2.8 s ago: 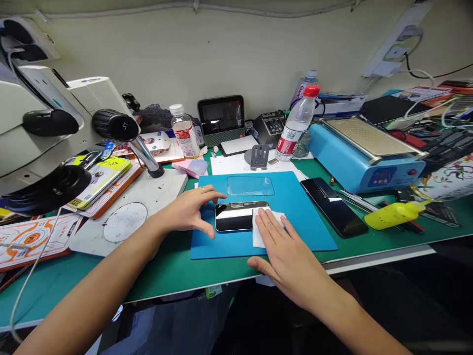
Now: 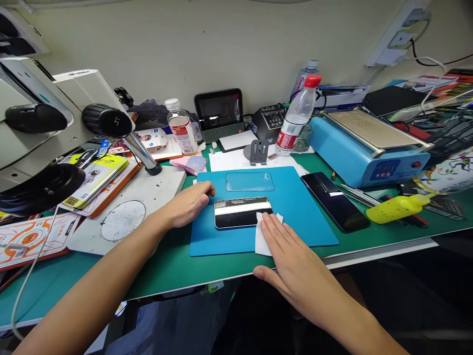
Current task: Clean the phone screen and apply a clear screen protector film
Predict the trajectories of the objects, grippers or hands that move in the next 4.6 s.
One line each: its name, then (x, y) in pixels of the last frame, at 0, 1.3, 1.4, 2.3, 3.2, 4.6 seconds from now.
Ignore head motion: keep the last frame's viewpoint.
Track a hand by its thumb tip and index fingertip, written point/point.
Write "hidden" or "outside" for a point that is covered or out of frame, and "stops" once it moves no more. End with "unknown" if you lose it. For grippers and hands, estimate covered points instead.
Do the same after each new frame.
white cleaning wipe: (270, 235) (248, 234) (231, 228) (231, 213) (229, 216) (240, 208)
left hand: (209, 193)/(212, 199) (210, 191)/(212, 199) (210, 192)/(212, 198) (226, 241)/(236, 183) (209, 254)/(230, 180) (218, 200)/(227, 192)
right hand: (252, 267)/(257, 218) (209, 270)/(230, 220) (194, 268)/(216, 215) (201, 252)/(210, 207) (200, 281)/(212, 209) (205, 246)/(225, 197)

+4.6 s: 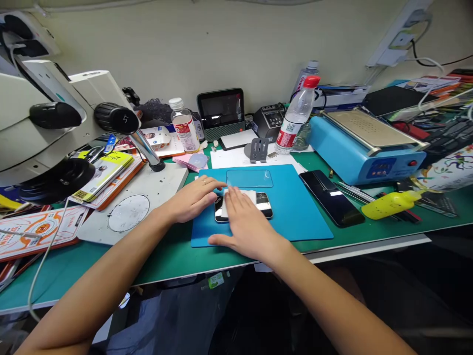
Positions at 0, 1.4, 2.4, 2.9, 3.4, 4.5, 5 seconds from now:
white cleaning wipe: (239, 204) (248, 207) (294, 199) stops
right hand: (205, 238)/(225, 193) (220, 243)/(230, 200) (279, 204)/(274, 193) (315, 194)/(328, 185) (319, 193)/(333, 181) (346, 209)/(351, 208) (347, 208)/(347, 201)

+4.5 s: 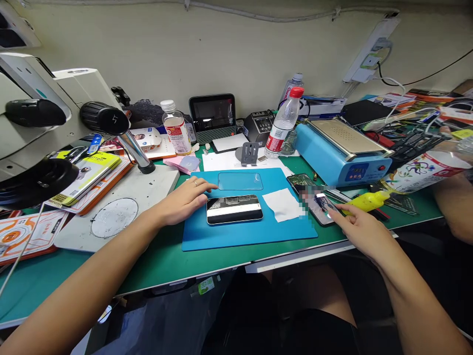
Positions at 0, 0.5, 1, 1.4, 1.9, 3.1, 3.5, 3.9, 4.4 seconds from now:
clear screen protector: (240, 181) (240, 181) (240, 181) (239, 179) (240, 176) (228, 167) (234, 180) (244, 190) (246, 196)
left hand: (209, 195)/(219, 191) (212, 197)/(219, 191) (218, 213)/(215, 194) (218, 216)/(214, 196) (218, 211)/(215, 195) (227, 215)/(224, 174) (222, 215)/(224, 187) (218, 216)/(222, 187) (216, 219)/(227, 186)
right hand: (328, 209)/(332, 209) (328, 208)/(328, 202) (237, 182)/(236, 162) (237, 186)/(234, 166) (235, 183)/(232, 166) (232, 176)/(230, 147) (246, 190)/(237, 159) (268, 200)/(263, 163) (264, 213)/(261, 179)

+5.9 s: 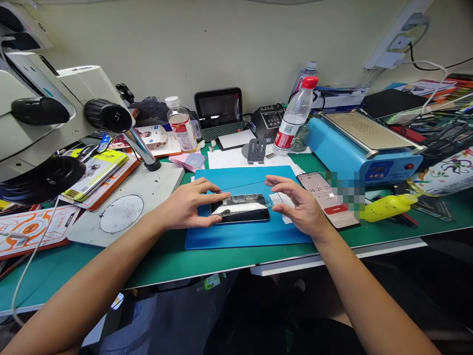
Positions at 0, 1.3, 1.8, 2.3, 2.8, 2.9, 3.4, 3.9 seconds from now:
clear screen protector: (248, 197) (244, 190) (241, 192) (242, 195) (240, 206) stops
left hand: (220, 216)/(231, 196) (228, 214)/(231, 172) (225, 211)/(229, 179) (224, 208)/(232, 180) (227, 220)/(230, 193) (228, 222)/(230, 194) (223, 230)/(225, 190) (219, 226)/(218, 198)
right hand: (270, 207)/(270, 191) (266, 181)/(263, 191) (259, 191)/(260, 193) (258, 196)/(262, 196) (260, 216)/(256, 182) (259, 219)/(255, 186) (260, 218)/(256, 186) (257, 219)/(251, 191)

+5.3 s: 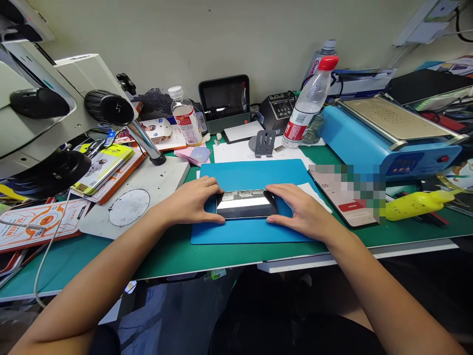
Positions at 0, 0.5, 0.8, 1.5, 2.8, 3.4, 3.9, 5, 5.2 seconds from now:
left hand: (226, 221)/(223, 197) (227, 221)/(224, 196) (226, 221)/(223, 195) (226, 218)/(227, 192) (220, 210)/(227, 215) (220, 210)/(227, 218) (229, 223)/(231, 191) (226, 220)/(225, 194) (225, 220)/(226, 195)
right hand: (266, 217)/(261, 188) (266, 216)/(262, 190) (266, 217)/(263, 189) (268, 212)/(264, 184) (262, 223)/(255, 197) (263, 214)/(254, 188) (267, 214)/(260, 194) (263, 217)/(257, 196) (264, 218)/(256, 193)

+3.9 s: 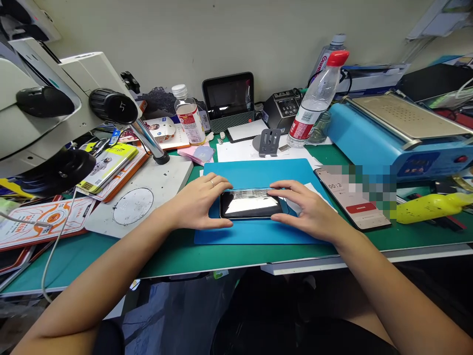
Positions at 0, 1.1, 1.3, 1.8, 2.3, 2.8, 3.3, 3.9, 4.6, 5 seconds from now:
white cleaning wipe: (312, 196) (312, 196) (312, 196) (312, 196) (312, 196) (312, 196) (312, 196) (312, 196) (307, 204) (308, 207)
left hand: (233, 224)/(235, 191) (229, 221)/(228, 194) (229, 220)/(229, 195) (230, 220)/(228, 195) (229, 220)/(230, 194) (230, 222)/(230, 196) (223, 220)/(228, 192) stops
right hand: (272, 215)/(265, 194) (267, 218)/(261, 196) (268, 219)/(261, 193) (271, 217)/(267, 183) (272, 218)/(267, 183) (274, 218)/(267, 184) (273, 213)/(265, 186) (294, 196)/(278, 197) (300, 220)/(294, 200) (305, 223)/(302, 207)

